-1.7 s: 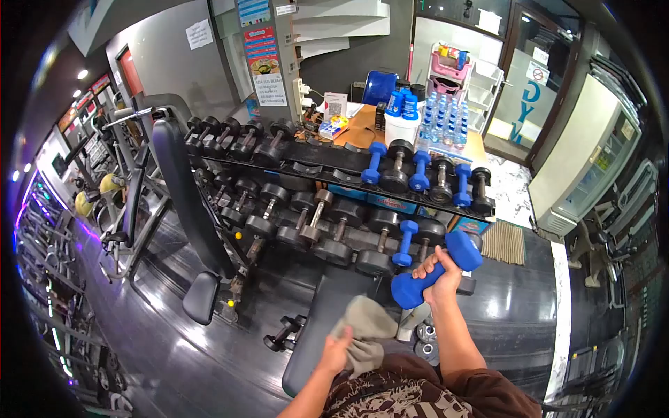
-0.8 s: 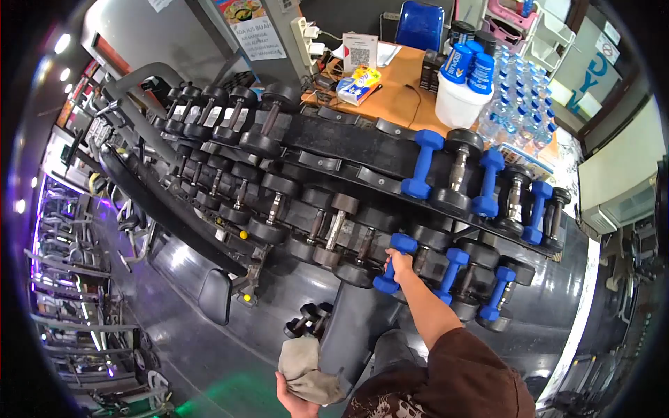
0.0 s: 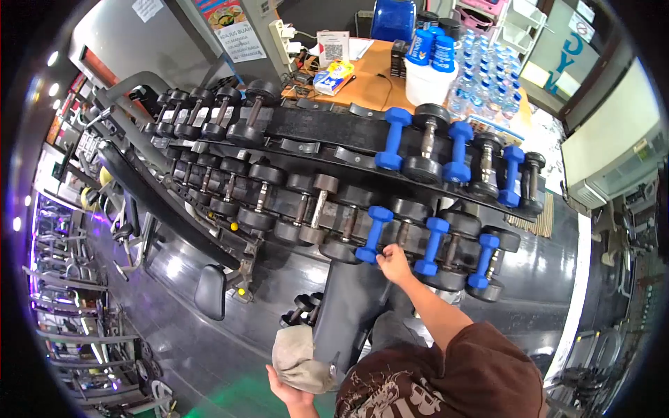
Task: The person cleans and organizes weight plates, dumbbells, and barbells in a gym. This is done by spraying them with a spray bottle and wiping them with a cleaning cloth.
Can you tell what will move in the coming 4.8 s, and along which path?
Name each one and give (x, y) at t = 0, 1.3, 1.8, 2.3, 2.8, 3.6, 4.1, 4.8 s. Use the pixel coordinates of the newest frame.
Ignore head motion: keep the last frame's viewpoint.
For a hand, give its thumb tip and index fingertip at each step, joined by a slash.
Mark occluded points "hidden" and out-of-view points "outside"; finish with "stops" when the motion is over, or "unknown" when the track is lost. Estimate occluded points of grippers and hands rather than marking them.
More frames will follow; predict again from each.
beige cleaning cloth: (299, 359) outside outside (402, 388) (386, 382) (392, 386) (428, 375) (444, 367)
black weight plate: hidden (402, 359) (402, 359) (402, 359) (400, 356) (414, 370) (430, 378) (434, 376)
left hand: (264, 366)/(284, 347) outside outside (393, 387)/(398, 382) (378, 382)/(381, 378) (384, 383)/(386, 380) (433, 384)/(433, 380) (444, 378)/(443, 370)
right hand: (379, 256)/(386, 251) outside (473, 404)/(474, 404) (416, 380)/(418, 379) (400, 366)/(402, 358) (415, 360)/(410, 367) (442, 373)/(431, 370) (454, 371)/(445, 365)

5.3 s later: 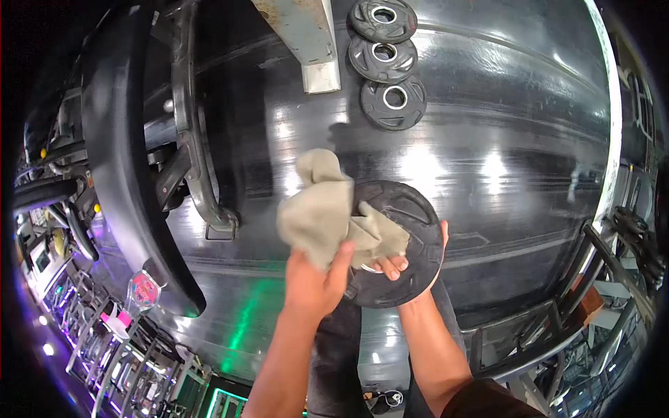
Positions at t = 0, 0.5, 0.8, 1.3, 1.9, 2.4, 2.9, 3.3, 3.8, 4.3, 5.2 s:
beige cleaning cloth: (328, 214) (373, 263) (382, 232) (275, 281) (361, 337) (331, 289) (275, 272) (292, 264) (299, 257) (308, 255) (304, 234)
black weight plate: (385, 245) (369, 238) (349, 265) (339, 287) (352, 247) (331, 213) (296, 139) (297, 134) stops
black weight plate: (394, 99) (394, 99) (394, 99) (394, 99) (394, 99) (394, 99) (394, 99) (394, 99) (389, 101) (374, 104) (342, 271)
left hand: (347, 249)/(340, 226) (407, 310)/(400, 279) (384, 255)/(380, 229) (247, 257)/(289, 246) (318, 331)/(344, 309) (311, 294)/(323, 280) (257, 280)/(270, 264) (271, 274)/(286, 258) (279, 265)/(296, 250) (286, 262)/(303, 248) (325, 261)/(325, 247)
right hand: (452, 224)/(403, 215) (430, 225)/(387, 210) (399, 243)/(365, 227) (412, 256)/(333, 268) (359, 247)/(350, 233) (301, 229)/(330, 202) (287, 177)/(280, 151) (292, 168)/(284, 151) (377, 135)/(385, 96) (364, 134)/(372, 102) (362, 236)/(325, 238)

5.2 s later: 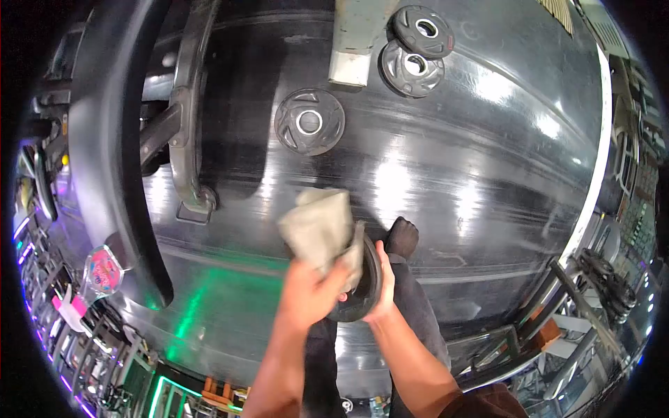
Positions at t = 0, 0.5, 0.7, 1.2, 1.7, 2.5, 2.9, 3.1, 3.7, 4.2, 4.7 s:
beige cleaning cloth: (323, 232) (426, 301) (424, 260) (334, 286) (321, 239) (356, 304) (282, 276) (323, 287) (327, 297) (320, 286) (305, 282)
black weight plate: (353, 278) (386, 246) (371, 251) (376, 263) (320, 294) (299, 308) (325, 290) (350, 269) (367, 237) (316, 122) (309, 117)
left hand: (347, 266)/(343, 250) (429, 337)/(432, 322) (408, 282)/(405, 260) (344, 301)/(342, 277) (322, 242)/(311, 232) (359, 318)/(347, 303) (284, 280)/(284, 271) (327, 298)/(327, 279) (306, 286)/(320, 282) (322, 277)/(328, 283) (306, 273)/(309, 281)
right hand: (383, 242)/(344, 240) (437, 246)/(394, 233) (439, 244)/(392, 236) (446, 246)/(397, 240) (302, 331)/(299, 290) (283, 347)/(279, 324) (295, 334)/(304, 307) (327, 303)/(325, 281) (339, 246)/(356, 218) (283, 164)/(276, 131) (284, 153)/(280, 120)

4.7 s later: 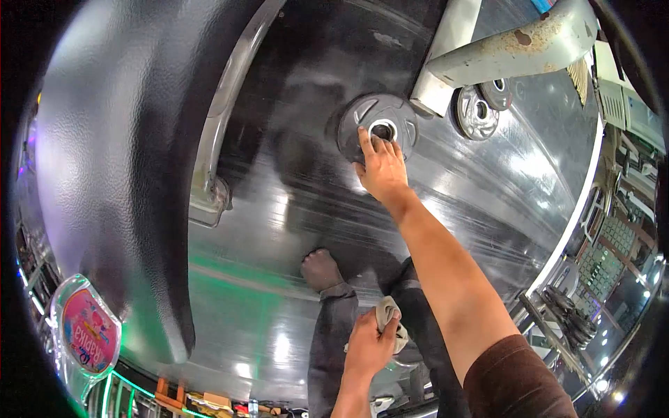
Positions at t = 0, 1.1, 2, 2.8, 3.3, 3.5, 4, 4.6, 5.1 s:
beige cleaning cloth: (391, 322) (412, 317) (431, 308) (407, 324) (500, 306) (503, 304) (514, 247) (518, 306) (530, 265)
black weight plate: (477, 111) (477, 111) (477, 111) (456, 294) (478, 308) (488, 302) (519, 309) (488, 281) (513, 296)
left hand: (398, 313)/(392, 320) (416, 310)/(412, 312) (434, 301)/(429, 301) (381, 318)/(390, 304) (518, 326)/(510, 311) (511, 327)/(509, 313) (521, 248)/(509, 241) (519, 332)/(525, 311) (536, 254)/(524, 244)
right hand: (353, 164)/(363, 125) (385, 182)/(391, 142) (468, 142)/(479, 111) (484, 269)/(452, 281) (497, 299)/(476, 290) (502, 287)/(486, 276) (524, 286)/(512, 294) (500, 281)/(497, 274) (517, 277)/(522, 273)

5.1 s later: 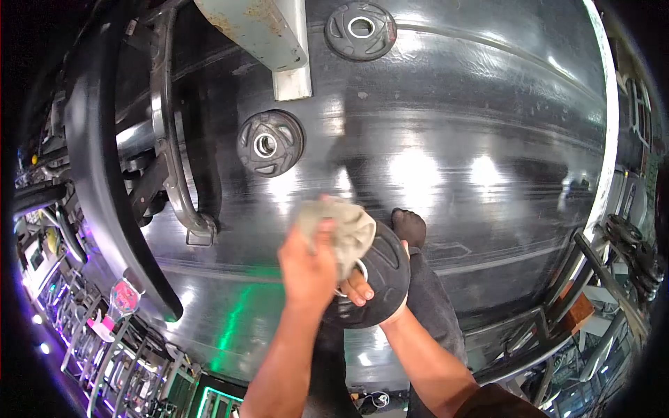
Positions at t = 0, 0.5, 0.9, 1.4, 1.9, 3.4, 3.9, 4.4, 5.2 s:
beige cleaning cloth: (340, 232) (417, 315) (339, 284) (310, 213) (354, 251) (255, 273) (245, 270) (245, 265) (247, 262)
black weight plate: (359, 272) (351, 265) (356, 261) (361, 269) (344, 270) (268, 175) (253, 146) (265, 144) (260, 147)
left hand: (326, 218)/(326, 207) (422, 339)/(413, 319) (362, 294)/(346, 274) (334, 214)/(315, 202) (398, 256)/(371, 244) (235, 273)/(248, 261) (229, 270)/(242, 259) (229, 266)/(243, 256) (231, 263)/(244, 253)
right hand: (405, 241)/(360, 241) (409, 236)/(374, 255) (416, 238)/(368, 238) (414, 241)/(365, 244) (396, 249)/(351, 257) (249, 209)/(256, 163) (246, 184)/(233, 153) (263, 184)/(241, 153) (249, 178)/(239, 155)

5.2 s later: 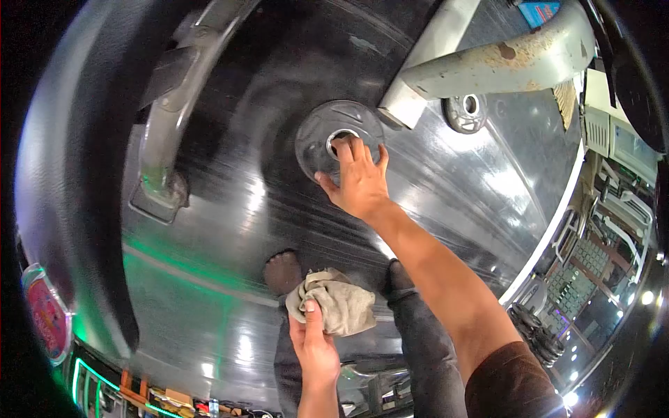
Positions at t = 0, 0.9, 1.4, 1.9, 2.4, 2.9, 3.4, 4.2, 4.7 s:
beige cleaning cloth: (333, 303) (407, 289) (390, 292) (330, 341) (414, 342) (457, 327) (474, 366) (444, 324) (483, 365)
black weight plate: (466, 110) (457, 121) (426, 181) (392, 279) (403, 365) (444, 354) (454, 335) (457, 334) (453, 323)
left hand: (307, 302)/(309, 284) (405, 290)/(396, 280) (383, 292)/(376, 281) (276, 334)/(305, 308) (419, 338)/(410, 319) (461, 335)/(458, 318) (473, 378)/(482, 363) (439, 332)/(450, 316) (477, 374)/(488, 364)
right hand: (327, 176)/(337, 142) (439, 146)/(460, 128) (416, 216)/(428, 188) (434, 251)/(398, 277) (431, 329)/(408, 332) (463, 325)/(452, 345) (470, 311)/(468, 330) (482, 312)/(479, 313) (482, 308)/(473, 327)

